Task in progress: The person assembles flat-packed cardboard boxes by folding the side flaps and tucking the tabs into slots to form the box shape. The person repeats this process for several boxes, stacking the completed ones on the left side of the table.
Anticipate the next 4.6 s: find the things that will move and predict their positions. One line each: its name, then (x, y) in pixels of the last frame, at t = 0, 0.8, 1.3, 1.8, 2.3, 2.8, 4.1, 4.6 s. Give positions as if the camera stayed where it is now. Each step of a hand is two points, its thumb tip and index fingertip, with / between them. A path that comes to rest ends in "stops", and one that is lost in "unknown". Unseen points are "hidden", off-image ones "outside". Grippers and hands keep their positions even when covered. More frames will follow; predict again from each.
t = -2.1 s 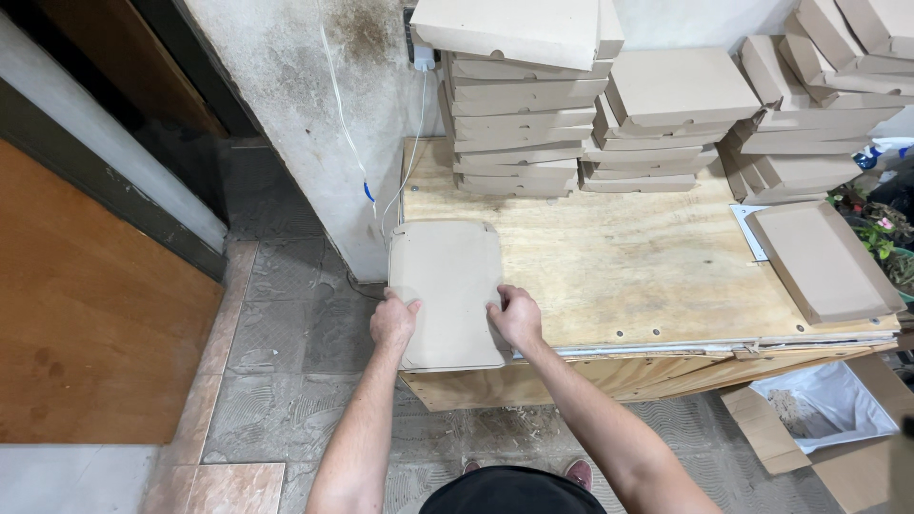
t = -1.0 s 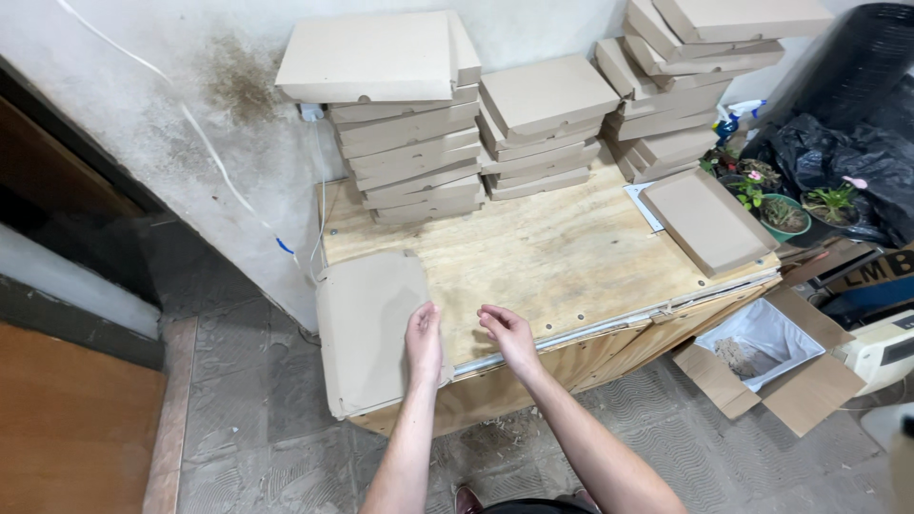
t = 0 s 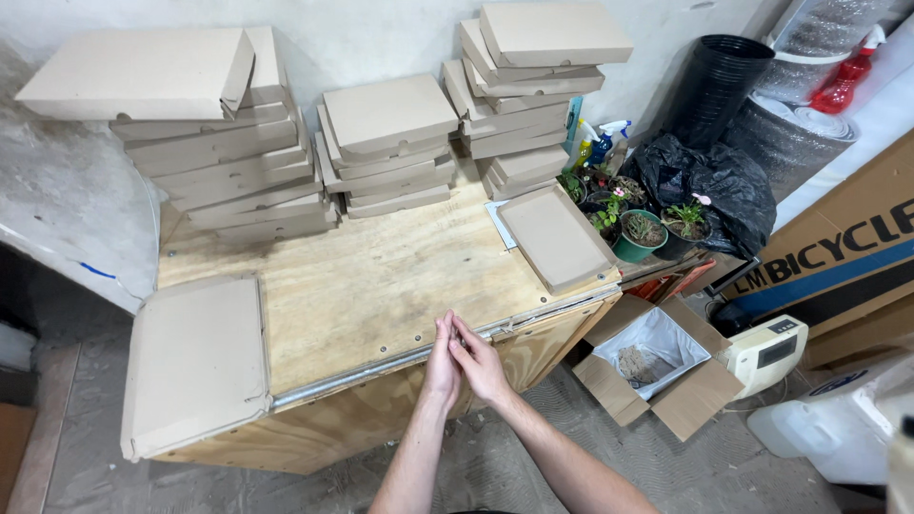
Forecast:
shallow cardboard tray: (554, 237) (554, 233) (504, 239) (429, 277) (422, 304) (473, 311) (477, 306) (465, 310)
left hand: (438, 316)/(448, 307) (439, 309)/(440, 318) (424, 281)/(425, 285) (440, 280)/(439, 283) (423, 286)/(414, 275) (416, 294)/(411, 277) (420, 293)/(407, 280) (413, 292)/(399, 271)
right hand: (451, 343)/(451, 325) (546, 284)/(546, 268) (502, 290)/(498, 283) (481, 306)/(479, 305) (479, 286)/(475, 286) (465, 274)/(456, 267) (434, 290)/(426, 267) (478, 274)/(474, 259)

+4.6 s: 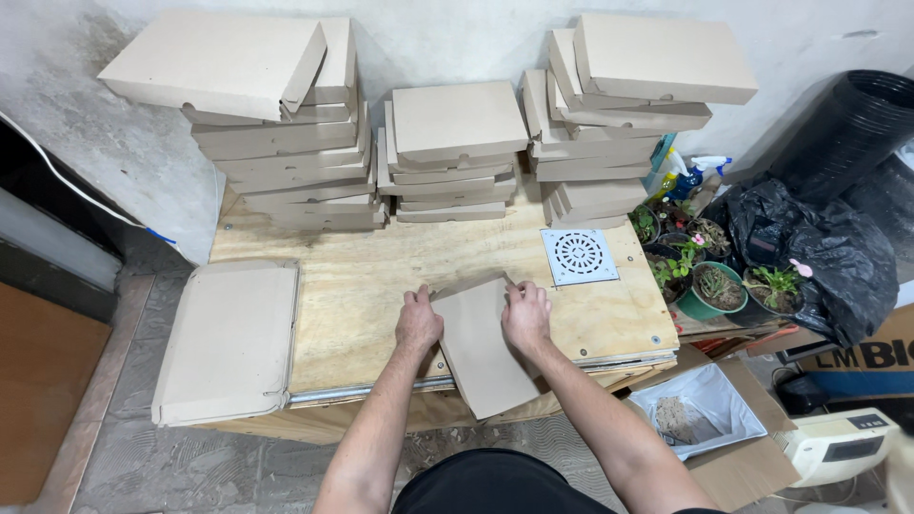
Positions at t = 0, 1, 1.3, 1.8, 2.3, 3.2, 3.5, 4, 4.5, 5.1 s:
shallow cardboard tray: (486, 346) (501, 348) (503, 344) (503, 346) (502, 348) (493, 340) (480, 356) (477, 364) stops
left hand: (434, 315)/(425, 289) (442, 316)/(444, 300) (441, 324)/(444, 301) (438, 321)/(442, 298) (439, 321)/(442, 300) (440, 318)/(425, 310) (450, 313)/(447, 305) (444, 312)/(443, 290) (451, 312)/(450, 290) (437, 317)/(430, 289)
right hand: (508, 308)/(507, 290) (465, 304)/(463, 305) (465, 321)/(458, 297) (464, 324)/(455, 299) (464, 325)/(455, 303) (487, 305)/(496, 279) (458, 323)/(454, 293) (448, 340)/(463, 291) stops

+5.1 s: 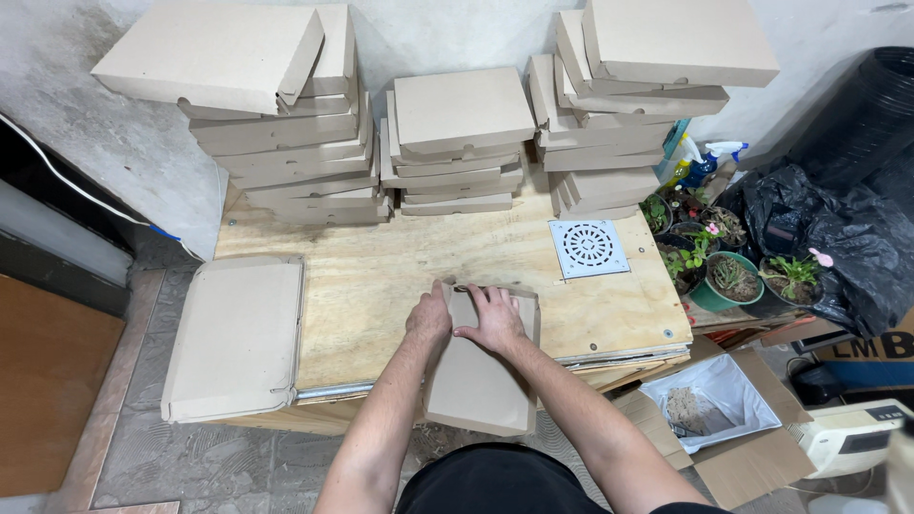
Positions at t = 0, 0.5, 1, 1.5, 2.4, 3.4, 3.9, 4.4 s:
shallow cardboard tray: (483, 358) (500, 352) (515, 329) (513, 324) (517, 326) stops
left hand: (443, 311)/(436, 282) (453, 309)/(454, 291) (457, 317)/(459, 283) (448, 303)/(451, 281) (460, 288)/(463, 278) (456, 301)/(457, 274) (462, 299)/(464, 275) (467, 288)/(464, 275)
right hand: (454, 331)/(470, 286) (453, 338)/(451, 305) (461, 330)/(447, 319) (470, 312)/(475, 279) stops

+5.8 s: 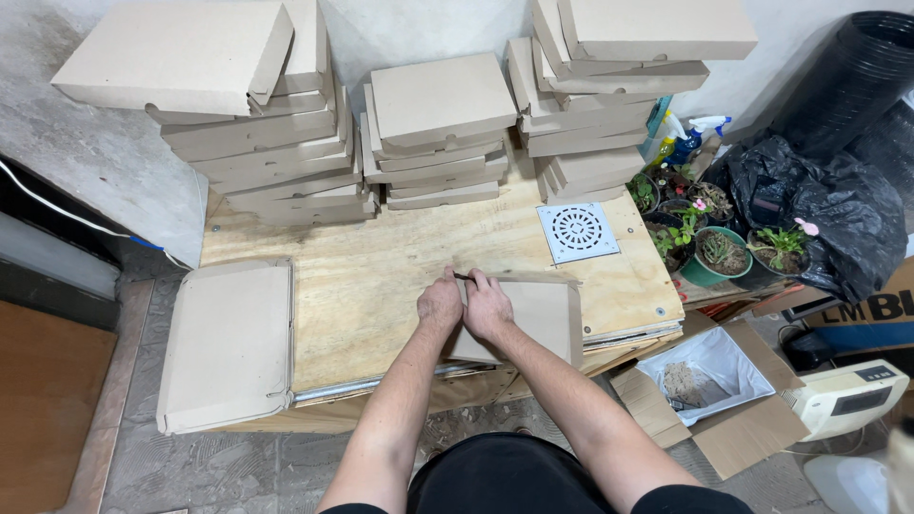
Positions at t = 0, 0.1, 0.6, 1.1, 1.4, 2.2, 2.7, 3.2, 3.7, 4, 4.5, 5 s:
shallow cardboard tray: (514, 323) (514, 323) (514, 322) (513, 320) (516, 319) (493, 317) (470, 282) (462, 264) (459, 294) stops
left hand: (453, 292)/(448, 269) (453, 296)/(446, 270) (453, 293)/(452, 272) (454, 296)/(449, 269) (442, 282)/(445, 280) (418, 280)/(422, 282) (381, 240)/(390, 244) (405, 293)/(394, 278) (416, 333)/(398, 300) (403, 322)/(397, 303) (424, 342)/(426, 269) (456, 333)/(449, 261)
right hand: (461, 305)/(466, 283) (460, 305)/(467, 283) (458, 303)/(458, 275) (463, 298)/(460, 275) (467, 298)/(459, 279) (505, 279)/(509, 258) (550, 248)/(549, 238) (521, 274)/(526, 261) (507, 314)/(518, 281) (505, 313)/(512, 279) (499, 324)/(479, 259) (466, 332)/(453, 262)

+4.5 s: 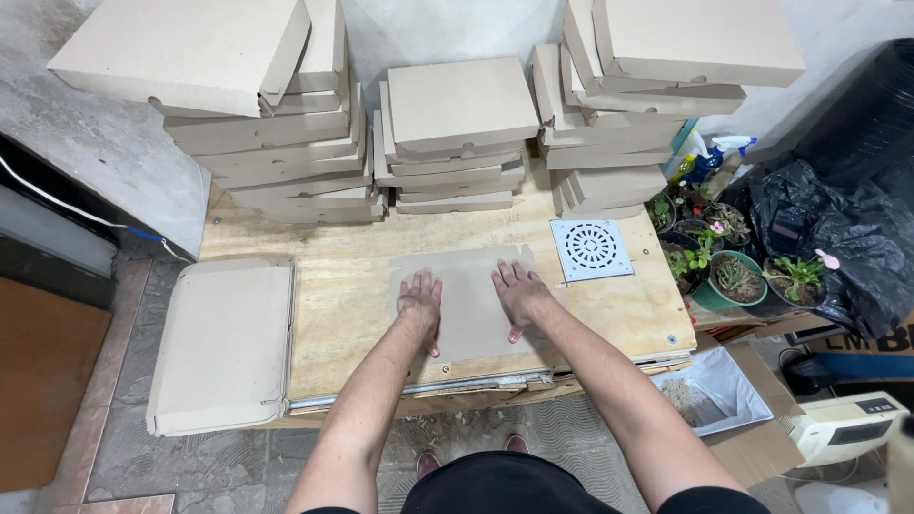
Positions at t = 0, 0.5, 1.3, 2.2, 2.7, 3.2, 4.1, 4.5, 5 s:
shallow cardboard tray: (468, 301) (469, 294) (468, 297) (473, 305) (466, 301) (414, 288) (154, 356) (147, 364) (163, 364)
left hand: (434, 359)/(439, 282) (467, 350)/(462, 274) (441, 353)/(439, 279) (436, 353)/(460, 293) (429, 281)/(417, 251) (381, 277)/(375, 264) (178, 344)/(164, 344) (189, 350)/(171, 338) (213, 350)/(185, 335)
right hand: (512, 344)/(494, 275) (478, 350)/(467, 276) (511, 342)/(509, 270) (529, 308)/(542, 294) (531, 279)/(530, 269) (471, 272)/(499, 260) (263, 331)/(286, 311) (265, 341)/(295, 319) (276, 342)/(299, 318)

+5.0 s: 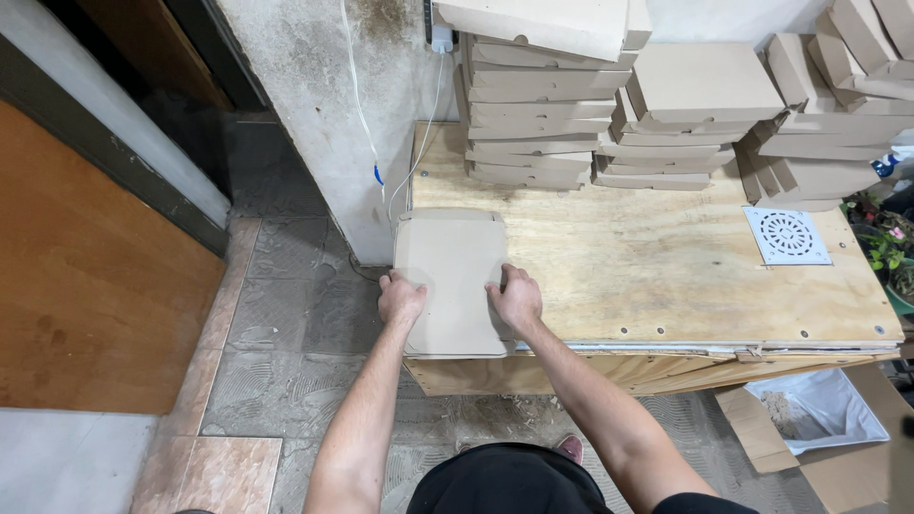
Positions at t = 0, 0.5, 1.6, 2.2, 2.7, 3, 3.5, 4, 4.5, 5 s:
shallow cardboard tray: (451, 281) (456, 278) (551, 219) stops
cardboard box lid: (706, 84) (706, 84) (706, 84) (698, 83) (695, 137) (691, 176) (687, 221) (695, 221) (698, 226) (728, 181)
cardboard box base: hidden hidden hidden hidden hidden hidden hidden hidden (723, 284) (711, 266)
left hand: (423, 287)/(392, 272) (426, 282)/(424, 251) (653, 135)/(623, 112) (641, 112)/(622, 118) (662, 197)/(632, 190) (638, 192)/(612, 191) (654, 221)/(630, 217) (664, 222)/(637, 222) (663, 225)/(644, 226) (676, 180)/(668, 183)
right hand: (489, 286)/(505, 267) (512, 291)/(512, 281) (755, 130)/(763, 126) (758, 112)/(769, 115) (701, 174)/(704, 182) (715, 204)/(714, 206) (732, 233)/(733, 227) (737, 224)/(741, 224) (735, 224)/(730, 227) (784, 193)/(765, 197)

